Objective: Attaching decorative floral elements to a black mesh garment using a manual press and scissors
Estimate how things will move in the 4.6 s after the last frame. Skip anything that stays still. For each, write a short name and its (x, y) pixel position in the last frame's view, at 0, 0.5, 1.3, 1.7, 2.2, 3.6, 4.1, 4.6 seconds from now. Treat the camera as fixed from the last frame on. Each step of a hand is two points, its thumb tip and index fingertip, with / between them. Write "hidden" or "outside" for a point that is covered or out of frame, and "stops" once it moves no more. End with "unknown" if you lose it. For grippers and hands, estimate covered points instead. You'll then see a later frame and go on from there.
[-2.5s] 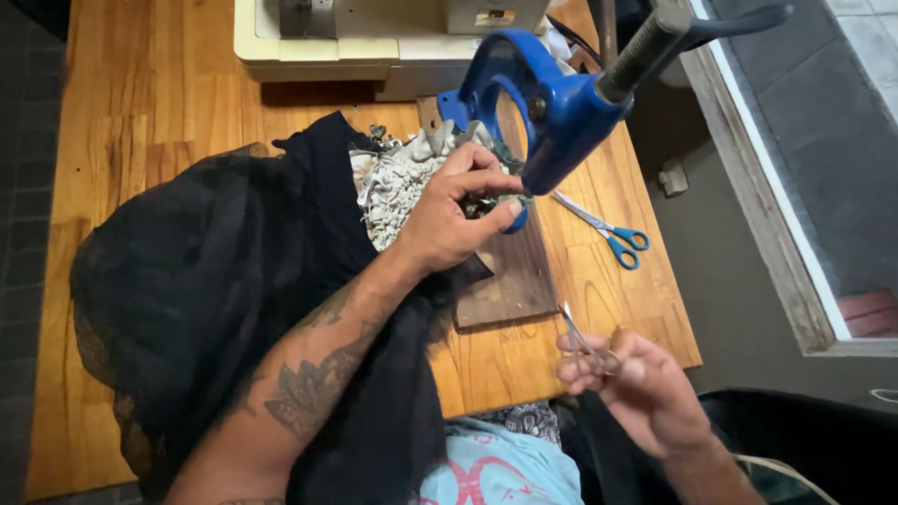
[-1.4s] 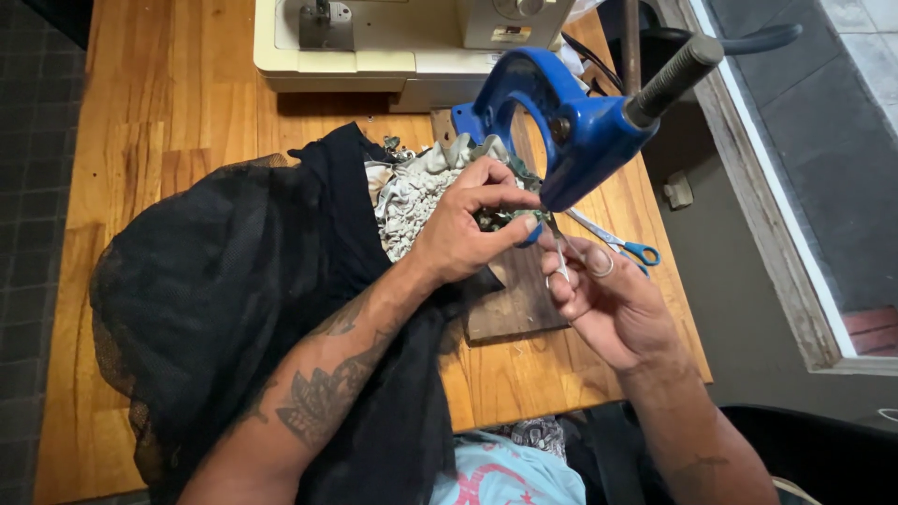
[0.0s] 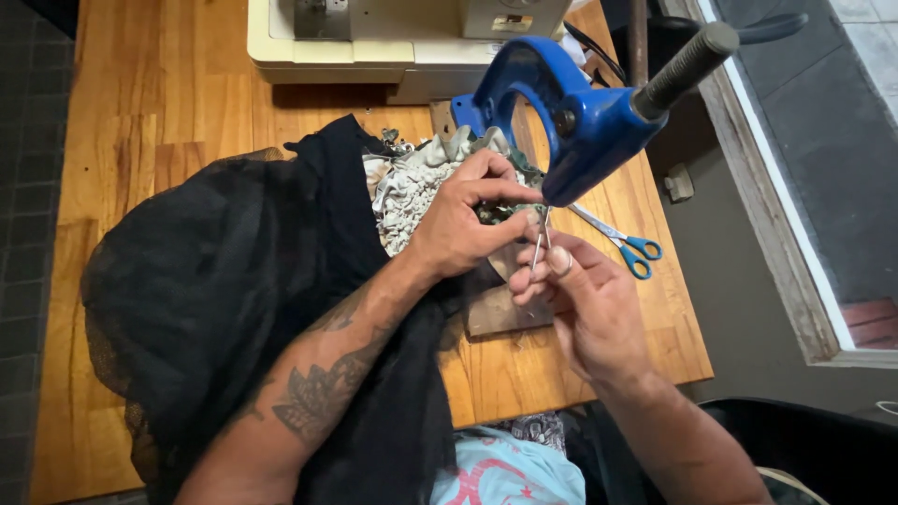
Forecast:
small silver scissors: (543, 241) (543, 242) (567, 210) (570, 213) (571, 218) (548, 328) (555, 352) (555, 352)
right hand: (555, 250)/(530, 238) (549, 261)/(533, 236) (598, 209)/(581, 209) (589, 199)/(577, 202) (586, 194)/(581, 203) (572, 355)/(559, 340) (557, 225)/(548, 220) (558, 225)/(546, 226)

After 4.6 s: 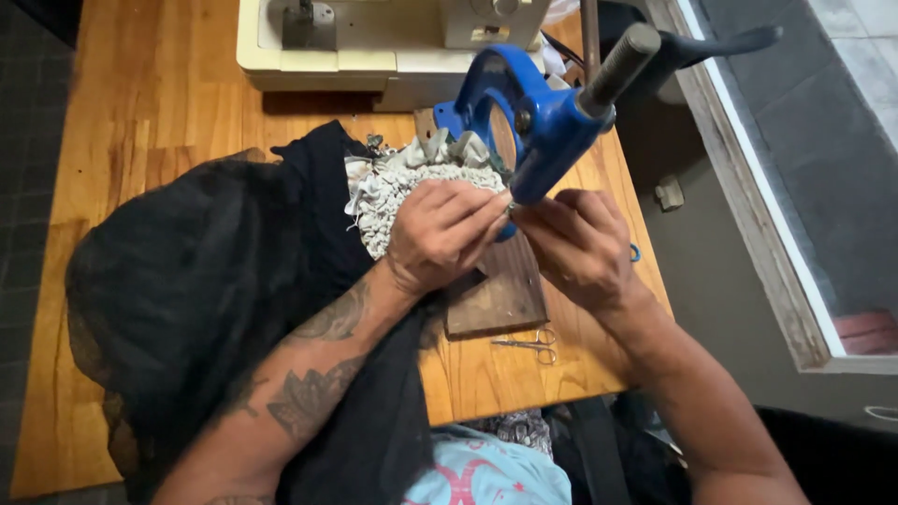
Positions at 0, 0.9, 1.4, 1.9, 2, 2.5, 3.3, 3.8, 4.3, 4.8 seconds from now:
right hand: (528, 219)/(517, 221) (525, 217)/(519, 217) (519, 212)/(527, 204) (529, 229)/(516, 224) (529, 230)/(517, 226) (521, 230)/(515, 221) (529, 213)/(522, 209) (523, 212)/(519, 211) stops

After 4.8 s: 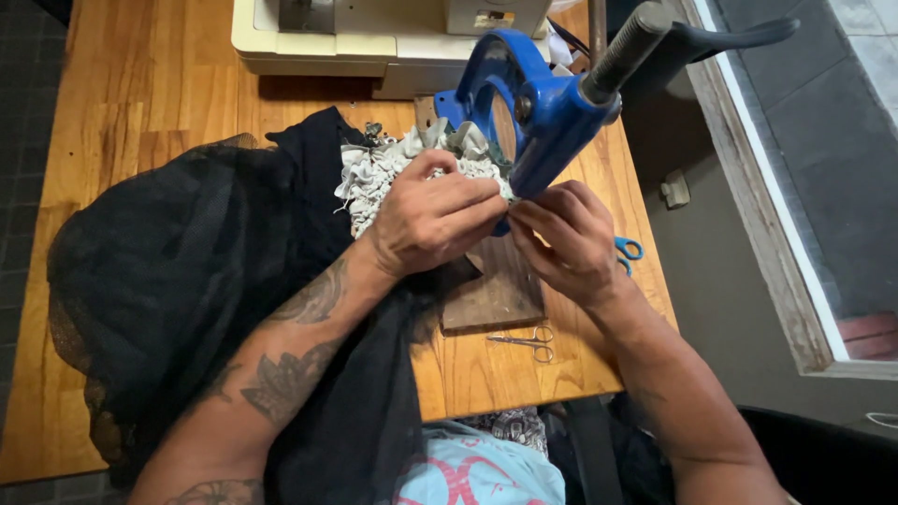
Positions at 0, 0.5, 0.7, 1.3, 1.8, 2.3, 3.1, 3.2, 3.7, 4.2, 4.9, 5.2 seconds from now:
small silver scissors: (526, 341) (513, 340) (514, 347) (536, 389) (566, 349) (540, 234) (534, 229) (533, 232) (529, 235) (530, 232) (543, 236) (531, 239)
left hand: (500, 208)/(508, 204) (501, 205)/(492, 195) (506, 200)/(499, 192) (506, 207)/(505, 195) (507, 207)/(508, 197) (510, 209)/(511, 188) (509, 209)/(510, 191) stops
right hand: (510, 216)/(511, 211) (520, 347)/(527, 343) (524, 364)/(518, 350) (571, 415)/(546, 395) (568, 375)/(567, 348) (562, 249)/(542, 227) (564, 240)/(544, 223) (559, 248)/(539, 229) (549, 257)/(536, 230) (543, 259)/(539, 225) (577, 239)/(545, 227) (560, 248)/(538, 229)

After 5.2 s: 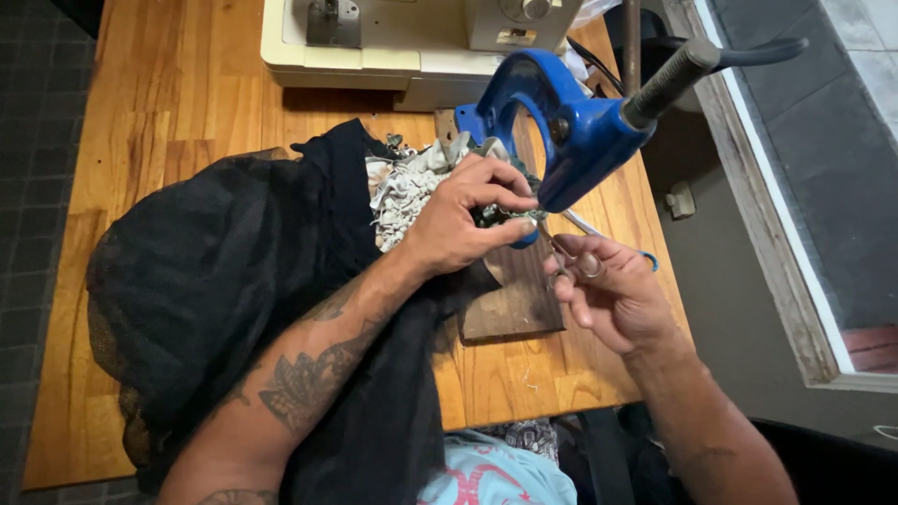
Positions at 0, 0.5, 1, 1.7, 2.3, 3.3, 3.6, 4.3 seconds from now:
small silver scissors: (557, 252) (566, 320) (517, 363) (527, 370) stops
right hand: (584, 261)/(562, 242) (551, 329)/(549, 296) (534, 393)/(529, 379) (549, 244)/(542, 231) (553, 235)/(538, 226) (557, 238)/(540, 229) (550, 239)/(540, 235) (557, 227)/(543, 218)

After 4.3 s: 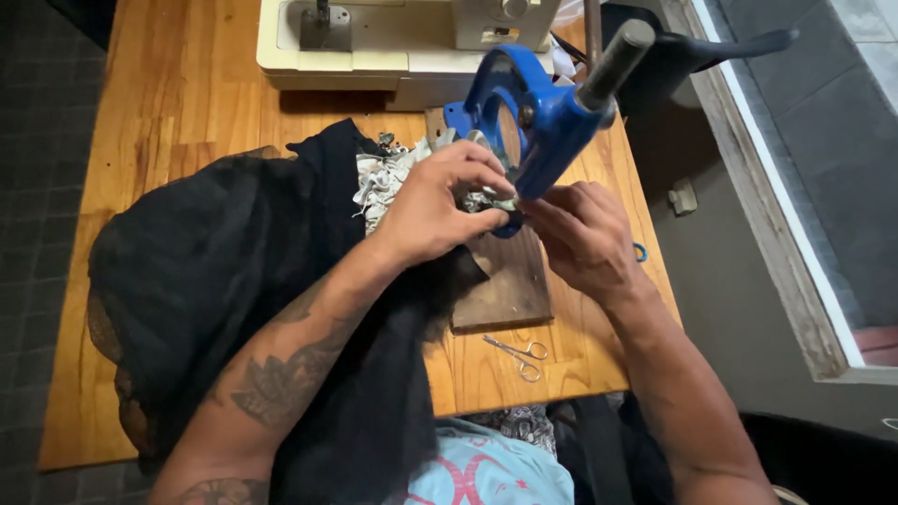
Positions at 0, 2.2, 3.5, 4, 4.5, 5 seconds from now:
metal lever of the blue press: (592, 28) (711, 30) (738, 268) (722, 200) (631, 90) (588, 37)
left hand: (506, 217)/(510, 188) (507, 218)/(516, 203) (515, 230)/(514, 187) (515, 230)/(515, 192) (505, 261)/(508, 197) (492, 229)/(495, 206)
right hand: (534, 210)/(520, 202) outside outside outside unknown

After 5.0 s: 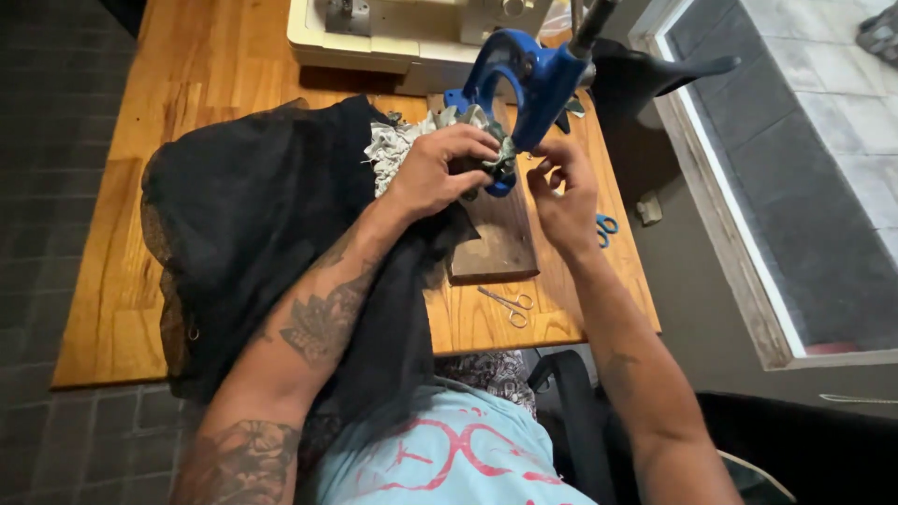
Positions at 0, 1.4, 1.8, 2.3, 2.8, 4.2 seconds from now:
blue-handled scissors: (603, 227) (603, 227) (603, 227) (585, 216) (607, 289) (496, 298)
black mesh garment with floral ruffles: (292, 205) (325, 222) (316, 230) stops
left hand: (493, 179)/(497, 156) (475, 289)/(473, 288) (465, 311)/(464, 287) (447, 296)/(458, 295) (431, 292)/(450, 297) (438, 287)/(432, 305)
right hand: (534, 171)/(535, 146) (514, 304)/(512, 304) (494, 302)/(501, 300) (590, 239)/(583, 225) (625, 321)/(617, 287) (526, 348)/(514, 291)

